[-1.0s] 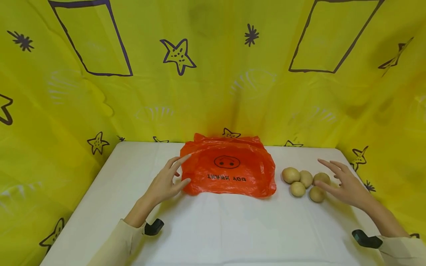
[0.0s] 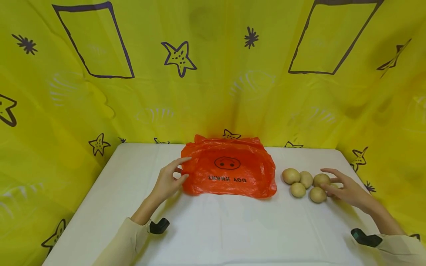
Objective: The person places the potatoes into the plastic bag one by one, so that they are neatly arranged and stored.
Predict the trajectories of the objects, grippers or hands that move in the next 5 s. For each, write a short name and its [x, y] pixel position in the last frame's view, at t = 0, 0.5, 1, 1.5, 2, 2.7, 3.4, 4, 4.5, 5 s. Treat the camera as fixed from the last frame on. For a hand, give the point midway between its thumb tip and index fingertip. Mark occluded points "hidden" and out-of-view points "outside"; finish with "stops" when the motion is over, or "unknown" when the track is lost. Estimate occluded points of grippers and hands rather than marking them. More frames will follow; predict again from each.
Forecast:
small yellow potato: [322, 181] [322, 181] [321, 181] [323, 179] [323, 171] [319, 168] [307, 166] [287, 165] [269, 166] [246, 166]
right hand: [326, 178] [324, 180] [323, 180] [325, 179] [326, 171] [323, 168] [311, 168] [291, 167] [273, 167] [249, 168]

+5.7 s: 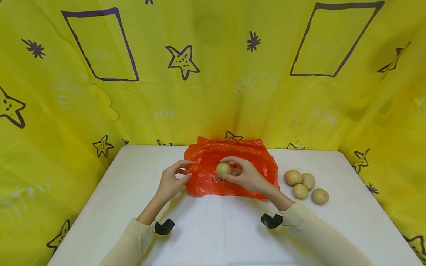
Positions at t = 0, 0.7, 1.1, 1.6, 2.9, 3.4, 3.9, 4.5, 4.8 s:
small yellow potato: [224, 170] [212, 171] [207, 171] [204, 172] stops
right hand: [225, 171] [212, 170] [207, 170] [204, 171] [205, 171] [209, 173] [213, 176] [219, 181] [224, 184]

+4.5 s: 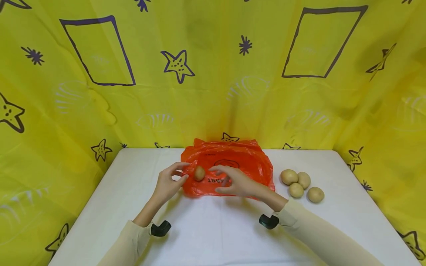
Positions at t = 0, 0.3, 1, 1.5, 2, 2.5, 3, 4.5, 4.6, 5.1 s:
right hand: [215, 181] [220, 184] [241, 183] [260, 182] [276, 179] [286, 173] [293, 170] [290, 176] stops

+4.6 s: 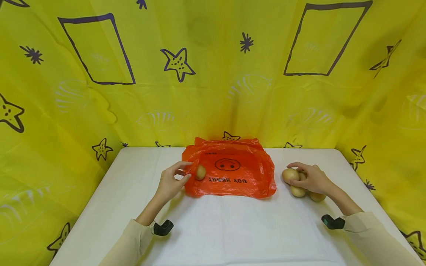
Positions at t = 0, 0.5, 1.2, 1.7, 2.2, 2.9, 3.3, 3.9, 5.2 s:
yellow potato with a reddish patch: [291, 176] [291, 176] [293, 168] [294, 162] [294, 160] [294, 162] [295, 163] [293, 164] [261, 165]
right hand: [291, 175] [291, 175] [294, 168] [296, 162] [296, 161] [295, 162] [296, 163] [294, 164] [263, 166]

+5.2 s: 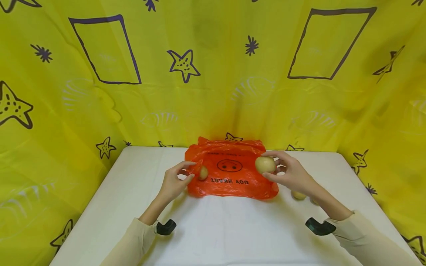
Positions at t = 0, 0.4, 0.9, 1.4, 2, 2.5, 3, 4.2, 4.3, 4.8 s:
yellow potato with a reddish patch: [265, 166] [255, 165] [242, 167] [234, 168] [229, 170] [226, 171] [223, 171] [218, 170] stops
right hand: [266, 167] [256, 168] [243, 169] [235, 170] [228, 171] [225, 172] [223, 171] [218, 169] stops

